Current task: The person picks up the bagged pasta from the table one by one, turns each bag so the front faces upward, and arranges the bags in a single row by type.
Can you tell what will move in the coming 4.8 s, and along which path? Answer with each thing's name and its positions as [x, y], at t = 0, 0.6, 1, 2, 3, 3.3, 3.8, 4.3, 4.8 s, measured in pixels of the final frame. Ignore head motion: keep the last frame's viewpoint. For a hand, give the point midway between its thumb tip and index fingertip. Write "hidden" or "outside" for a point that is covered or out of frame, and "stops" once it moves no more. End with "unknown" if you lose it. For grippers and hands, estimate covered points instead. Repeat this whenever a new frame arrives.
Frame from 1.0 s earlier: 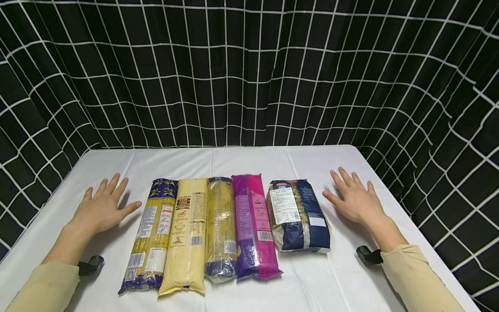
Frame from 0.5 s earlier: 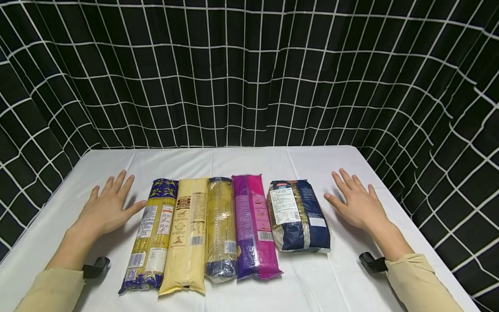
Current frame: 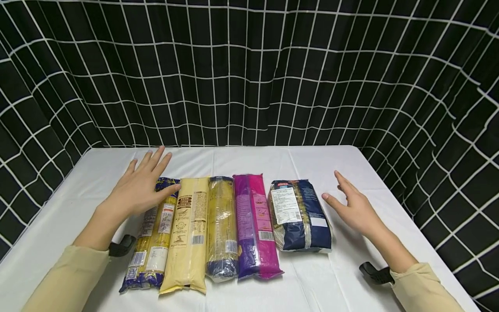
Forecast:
navy Agnesi fusilli bag: [300, 215] [300, 215] [300, 215] [304, 211] [301, 211] [302, 206] [304, 203] [298, 203] [293, 203]
left hand: [194, 167] [271, 149] [296, 169] [303, 177] [304, 171] [304, 167] [305, 163] [309, 164] [301, 164]
right hand: [333, 179] [332, 199] [327, 209] [325, 202] [324, 191] [320, 192] [314, 194] [304, 197] [318, 193]

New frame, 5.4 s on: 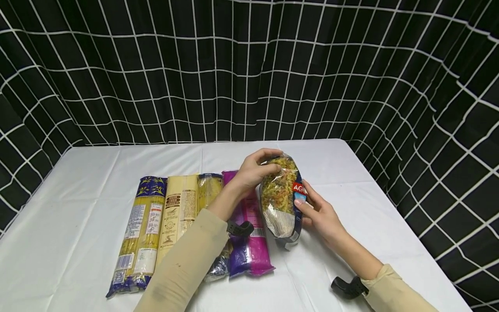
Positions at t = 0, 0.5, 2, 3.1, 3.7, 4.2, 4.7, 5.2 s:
navy Agnesi fusilli bag: [283, 198] [288, 195] [301, 179] [305, 154] stops
left hand: [289, 160] [290, 160] [291, 159] [300, 147] [292, 147] [258, 168] [254, 175] [255, 169]
right hand: [306, 186] [310, 182] [321, 165] [322, 144] [325, 147] [285, 190] [264, 212] [266, 197]

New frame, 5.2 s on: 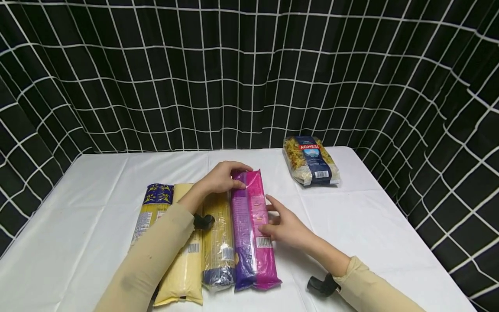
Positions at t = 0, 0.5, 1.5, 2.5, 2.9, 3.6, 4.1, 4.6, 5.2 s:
pink and purple spaghetti bag: [253, 229] [253, 224] [251, 222] [254, 217] [255, 213] [246, 212] [251, 210] [258, 207] [262, 190]
left hand: [260, 176] [258, 169] [259, 166] [263, 161] [268, 163] [257, 162] [257, 160] [262, 167] [264, 158]
right hand: [272, 205] [269, 198] [268, 185] [271, 182] [272, 180] [275, 181] [276, 179] [280, 174] [283, 167]

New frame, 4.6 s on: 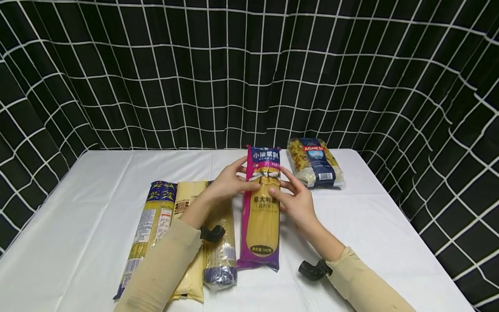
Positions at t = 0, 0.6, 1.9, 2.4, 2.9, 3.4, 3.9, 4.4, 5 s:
pink and purple spaghetti bag: [261, 207] [265, 190] [263, 181] stops
left hand: [266, 168] [268, 159] [263, 157] [258, 161] [237, 164] [236, 182] [236, 184] [235, 178] [236, 173]
right hand: [284, 175] [287, 168] [280, 163] [287, 167] [263, 193] [239, 221] [239, 221] [244, 209] [243, 206]

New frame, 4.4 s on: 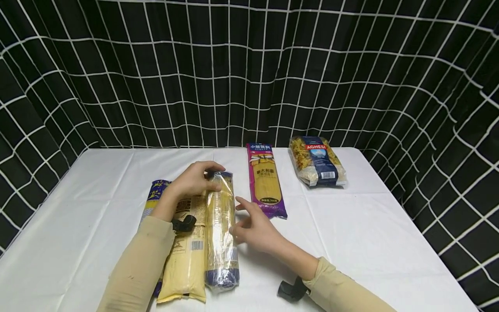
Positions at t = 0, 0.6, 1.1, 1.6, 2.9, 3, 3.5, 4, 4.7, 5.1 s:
clear La Sicilia spaghetti bag: [221, 229] [223, 226] [228, 223] [227, 224] [229, 220] [230, 219] [227, 221] [226, 220] [230, 215] [235, 209]
left hand: [237, 177] [237, 172] [241, 163] [242, 162] [244, 160] [245, 160] [245, 163] [242, 160] [244, 152] [247, 157]
right hand: [245, 209] [245, 205] [247, 201] [245, 200] [251, 192] [252, 192] [252, 191] [254, 192] [257, 189] [262, 185]

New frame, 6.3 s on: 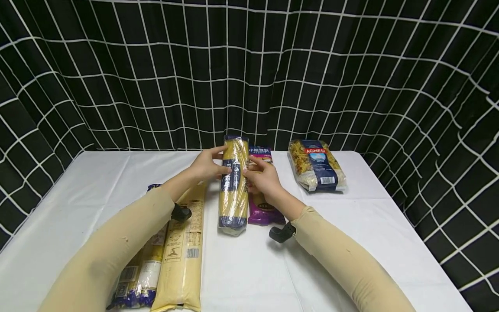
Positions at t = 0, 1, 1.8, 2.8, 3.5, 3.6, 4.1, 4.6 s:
cream yellow spaghetti bag: [182, 247] [182, 247] [182, 247] [182, 245] [182, 245] [183, 244] [184, 240] [188, 234]
left hand: [242, 158] [241, 160] [238, 168] [207, 188] [208, 189] [208, 187] [208, 177] [209, 170]
right hand: [257, 163] [256, 168] [254, 177] [209, 238] [212, 233] [213, 230] [216, 220] [216, 215]

